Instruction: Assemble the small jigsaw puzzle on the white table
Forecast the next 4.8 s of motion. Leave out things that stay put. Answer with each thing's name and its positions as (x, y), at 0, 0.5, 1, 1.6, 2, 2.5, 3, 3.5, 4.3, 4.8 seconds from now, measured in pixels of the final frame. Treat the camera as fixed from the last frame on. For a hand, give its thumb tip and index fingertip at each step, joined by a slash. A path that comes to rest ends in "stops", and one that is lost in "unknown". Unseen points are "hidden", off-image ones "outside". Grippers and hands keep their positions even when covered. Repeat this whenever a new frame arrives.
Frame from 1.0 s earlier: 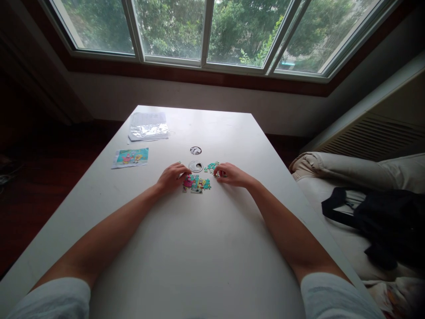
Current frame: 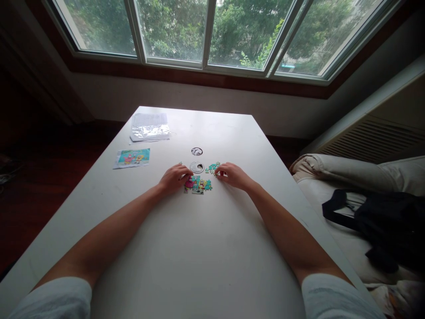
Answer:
small jigsaw piece: (216, 174) (216, 174) (212, 176) (194, 187) (194, 188) (195, 187) hidden hidden hidden hidden
small jigsaw piece: hidden hidden hidden hidden hidden hidden hidden (225, 170) (213, 173) (206, 172)
left hand: (188, 175)/(193, 177) (188, 177)/(192, 179) (189, 184)/(193, 182) (191, 188)/(194, 181) (192, 188)/(194, 181) (192, 188)/(195, 181) (196, 191)/(198, 191) (195, 191)/(197, 191) (195, 184)/(196, 187) (193, 178)/(195, 180)
right hand: (219, 177)/(216, 176) (219, 178)/(217, 178) (214, 178)/(213, 178) (197, 189)/(196, 189) (196, 189)/(196, 188) (199, 186)/(197, 187) (224, 169)/(221, 170) (228, 170)/(224, 169) (215, 176)/(214, 174) (209, 174)/(207, 172)

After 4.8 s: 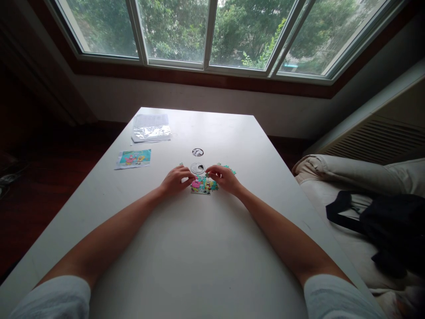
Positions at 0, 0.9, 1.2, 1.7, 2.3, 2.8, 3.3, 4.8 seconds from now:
small jigsaw piece: (206, 173) (202, 175) (192, 176) (189, 178) (191, 187) (191, 188) (188, 192) (188, 192)
left hand: (193, 179)/(195, 181) (195, 179)/(200, 175) (191, 178)/(192, 176) (188, 178)/(189, 178) (190, 188)/(190, 188) (191, 188)/(189, 189) (185, 173)/(185, 174) (186, 176)/(191, 175)
right hand: (209, 175)/(207, 174) (204, 179)/(205, 177) (205, 182)/(204, 182) (201, 188)/(200, 186) (201, 188)/(199, 186) (201, 188)/(199, 186) (201, 188)/(199, 187) (211, 177)/(205, 172)

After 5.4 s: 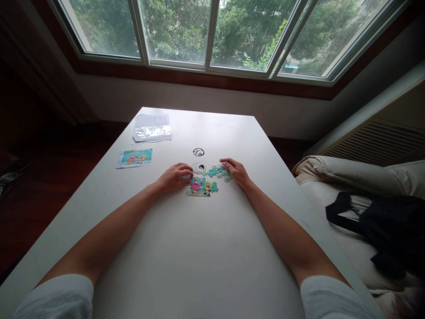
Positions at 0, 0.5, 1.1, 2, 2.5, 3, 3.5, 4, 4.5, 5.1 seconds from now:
partly assembled cartoon jigsaw puzzle: (201, 188) (203, 190) (201, 194) (201, 192) (201, 192) (201, 192) (205, 193) stops
left hand: (190, 179)/(195, 178) (194, 189)/(198, 185) (195, 187)/(196, 187) (191, 177)/(194, 178) (192, 177)/(194, 178) (192, 177)/(194, 179) (203, 190)/(202, 192) (207, 206)/(210, 198) (205, 211)/(213, 198) (195, 207)/(201, 204)
right hand: (226, 163)/(221, 162) (227, 160)/(221, 161) (220, 172)/(218, 170) (220, 174)/(216, 171) (220, 174)/(215, 171) (220, 174)/(215, 170) (219, 173)/(215, 169) (216, 172)/(212, 169) (214, 174)/(212, 173) (209, 177)/(207, 175)

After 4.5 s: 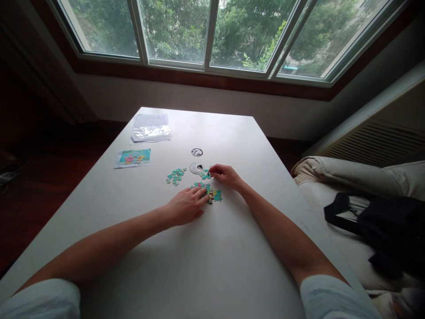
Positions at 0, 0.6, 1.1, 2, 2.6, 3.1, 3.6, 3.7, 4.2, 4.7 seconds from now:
partly assembled cartoon jigsaw puzzle: (209, 193) (206, 194) (202, 195) (201, 195) (201, 193) (201, 193) (200, 190) (200, 190) (201, 190) (198, 193)
small turquoise jigsaw piece: (210, 173) (205, 175) (192, 185) (199, 185) (198, 184) (197, 184) hidden hidden hidden hidden
left hand: (203, 211)/(211, 198) (193, 207)/(199, 205) (185, 190)/(187, 191) (186, 192)/(189, 193) (188, 196)/(195, 195) (189, 197)/(195, 195) (172, 177)/(175, 177) (168, 175)/(171, 176) (170, 181)/(167, 179) (168, 183)/(168, 182)
right hand: (212, 174)/(210, 173) (207, 177)/(205, 175) (195, 188)/(192, 187) (201, 187)/(200, 188) (198, 187)/(199, 186) (198, 187)/(198, 185) (199, 185)/(197, 183) (200, 184)/(198, 183) (200, 184)/(198, 183) (198, 189)/(195, 186)

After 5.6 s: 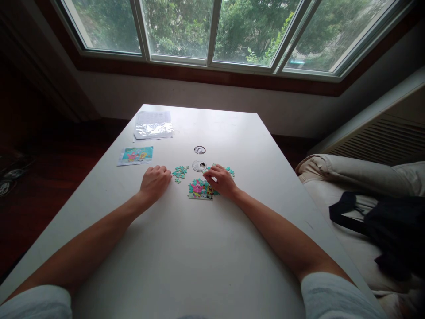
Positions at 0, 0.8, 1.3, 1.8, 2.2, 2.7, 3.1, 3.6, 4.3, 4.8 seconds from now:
small turquoise jigsaw piece: (205, 175) (202, 177) (195, 182) (199, 173) (205, 171) (202, 175) (201, 176) (201, 177) hidden hidden
small turquoise jigsaw piece: (178, 181) (183, 178) (191, 184) (191, 187) hidden hidden hidden hidden hidden hidden
left hand: (171, 176)/(168, 179) (184, 179)/(185, 175) (192, 186)/(190, 183) (190, 187)/(191, 187) (194, 204)/(203, 194) stops
right hand: (206, 176)/(205, 179) (203, 178)/(202, 180) (198, 184)/(199, 185) (203, 177)/(197, 173) (206, 173)/(205, 170) (205, 178)/(202, 177) (204, 179)/(201, 178) (203, 179)/(201, 178) (210, 172)/(207, 173) (233, 181)/(229, 178)

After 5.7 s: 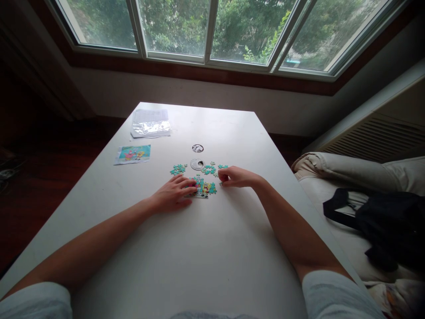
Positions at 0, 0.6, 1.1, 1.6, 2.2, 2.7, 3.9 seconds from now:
small turquoise jigsaw piece: (221, 182) (205, 175) (202, 176) (202, 176) (207, 168) (226, 165) hidden
right hand: (226, 184)/(227, 183) (208, 176)/(205, 176) (206, 177)/(203, 176) (206, 177)/(203, 178) (210, 171)/(206, 173) (230, 167)/(225, 167) (222, 175)/(220, 173)

